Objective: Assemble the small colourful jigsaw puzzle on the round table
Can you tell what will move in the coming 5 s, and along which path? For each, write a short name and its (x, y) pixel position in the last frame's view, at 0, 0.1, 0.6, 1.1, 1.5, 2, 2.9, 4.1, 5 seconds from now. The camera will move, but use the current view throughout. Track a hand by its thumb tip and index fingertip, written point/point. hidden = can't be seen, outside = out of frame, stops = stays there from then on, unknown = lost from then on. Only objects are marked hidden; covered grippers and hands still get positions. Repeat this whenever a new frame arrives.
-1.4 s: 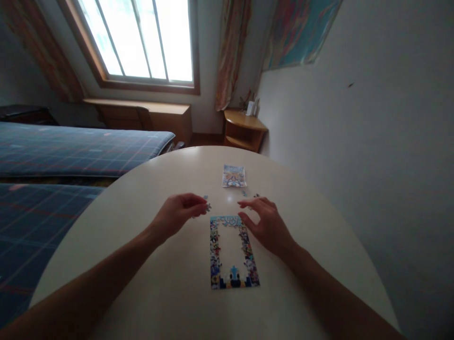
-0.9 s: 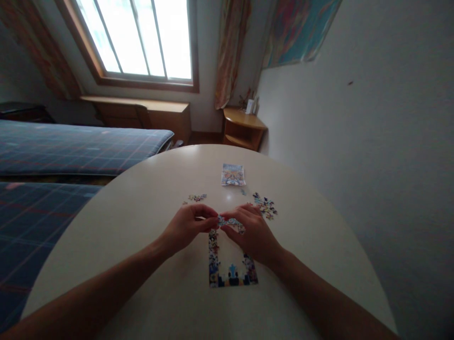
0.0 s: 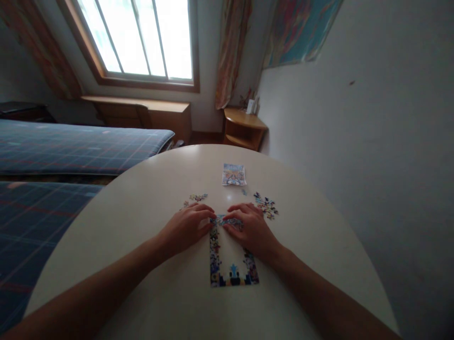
blue and white jigsaw piece: hidden hidden hidden hidden hidden hidden (249, 199) (255, 200) (225, 219)
left hand: (212, 224)/(217, 221) (212, 224)/(216, 221) (213, 226)/(219, 223) (214, 231)/(221, 223) (207, 223)/(215, 211) (203, 212)/(204, 194) (203, 207)/(207, 201) (202, 208)/(206, 204) (220, 217)/(215, 213)
right hand: (225, 225)/(224, 220) (224, 225)/(224, 221) (222, 230)/(219, 224) (237, 220)/(231, 218) (256, 209)/(256, 195) (248, 211)/(245, 195) (254, 204)/(249, 202) (258, 203)/(259, 200) (230, 224)/(229, 219)

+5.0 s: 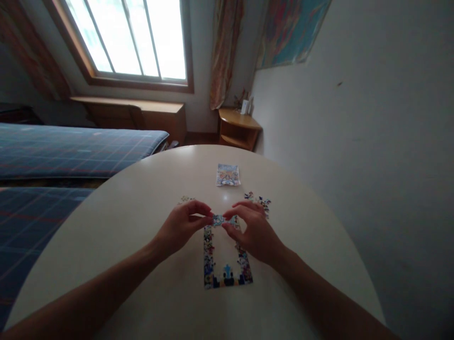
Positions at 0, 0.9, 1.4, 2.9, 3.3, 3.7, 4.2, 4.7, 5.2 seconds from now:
blue and white jigsaw piece: (219, 220) (240, 211) (241, 213) (218, 220) (216, 223) (216, 224) (215, 225) stops
left hand: (213, 218)/(209, 214) (199, 208)/(202, 207) (208, 231)/(212, 219) (215, 226)/(215, 225) (214, 224)/(214, 227) (209, 223)/(210, 217) (207, 230)/(212, 223) stops
right hand: (223, 224)/(223, 219) (242, 212)/(242, 210) (243, 214)/(244, 214) (219, 224)/(222, 220) (218, 228)/(218, 224) (217, 232)/(217, 226) (217, 231)/(216, 225) (216, 231)/(214, 226) (217, 230)/(213, 232)

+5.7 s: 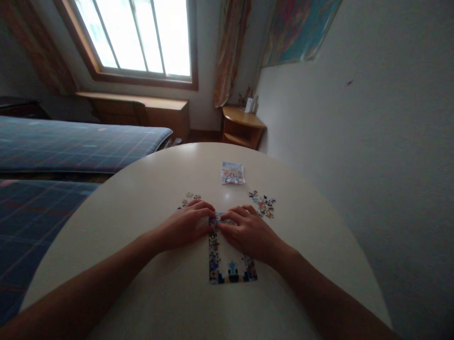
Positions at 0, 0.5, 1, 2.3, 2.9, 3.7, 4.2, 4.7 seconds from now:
sky blue jigsaw piece: hidden hidden hidden (256, 199) (255, 198) (239, 208) (224, 223) (224, 224)
left hand: (212, 227)/(217, 221) (213, 228)/(217, 222) (213, 227)/(218, 222) (200, 209)/(201, 209) (201, 208)/(202, 209) (208, 212)/(212, 208) (214, 231)/(218, 231) (214, 232)/(218, 232)
right hand: (222, 230)/(218, 229) (222, 231)/(219, 229) (221, 230)/(218, 229) (261, 200)/(255, 199) (258, 202)/(257, 199) (244, 206)/(238, 207) (229, 222)/(225, 223) (231, 220)/(220, 203)

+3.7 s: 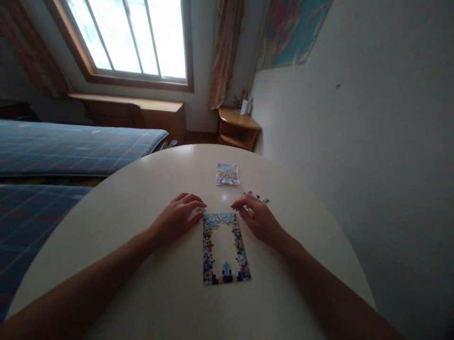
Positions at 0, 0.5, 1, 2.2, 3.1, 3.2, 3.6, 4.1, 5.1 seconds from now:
sky blue jigsaw piece: (233, 209) (218, 224) stops
blue patterned jigsaw piece: (200, 211) (200, 211) (200, 211) (200, 211) (200, 211) (200, 211) (202, 210) (211, 214) (217, 218)
left hand: (202, 214)/(206, 210) (208, 232)/(212, 233) (209, 233)/(213, 233) (208, 232)/(213, 233) (197, 209)/(201, 206) (195, 208)/(198, 202) (200, 210)/(200, 211) (207, 211)/(210, 213) (217, 218)/(212, 223)
right hand: (238, 207)/(232, 208) (223, 223)/(220, 224) (226, 221)/(214, 204) (226, 228)/(220, 224) (226, 225)/(223, 221) (229, 220)/(227, 217) (231, 217)/(228, 217) (227, 218)/(224, 215) (217, 225)/(217, 217)

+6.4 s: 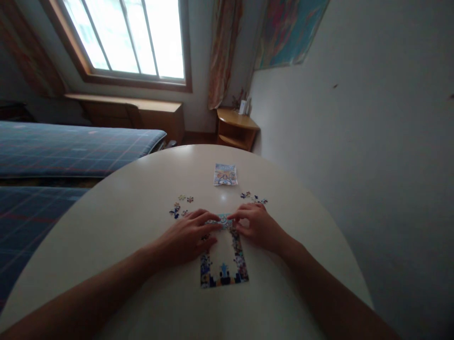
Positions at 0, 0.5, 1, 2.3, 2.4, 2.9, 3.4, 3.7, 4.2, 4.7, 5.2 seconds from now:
blue patterned jigsaw piece: (224, 225) (229, 227) (229, 228) (228, 210) stops
left hand: (214, 239)/(224, 229) (218, 254)/(230, 231) (221, 257)/(231, 232) (190, 211)/(192, 194) (189, 210)/(192, 194) (174, 213)/(176, 197) (179, 202)/(182, 192) (186, 200)/(188, 195) (192, 203)/(192, 202) stops
right hand: (234, 224)/(228, 222) (234, 227)/(232, 228) (233, 235)/(230, 232) (246, 203)/(247, 191) (246, 200)/(247, 189) (246, 204)/(245, 191) (249, 202)/(246, 190) (248, 202)/(246, 191) (260, 200)/(256, 196) (260, 208)/(262, 210) (263, 204)/(261, 203)

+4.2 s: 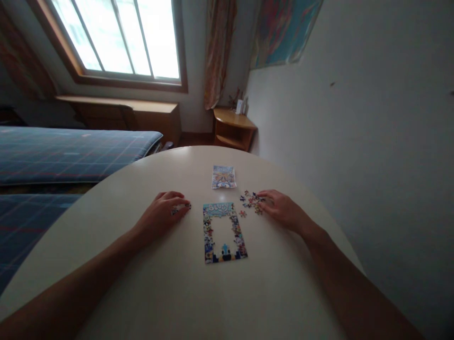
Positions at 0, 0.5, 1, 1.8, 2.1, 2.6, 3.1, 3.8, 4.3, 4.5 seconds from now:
dark multicoloured jigsaw piece: hidden hidden hidden hidden hidden (253, 202) (263, 203) (261, 199) (255, 197) (254, 201)
right hand: (259, 202)/(255, 197) (259, 211)/(262, 212) (263, 206)/(261, 205) (265, 208)/(265, 207) (267, 210)/(265, 209) (261, 210)/(252, 205) (264, 203)/(265, 205) (263, 201)/(262, 199) (256, 200)/(256, 197) (256, 203)/(256, 202)

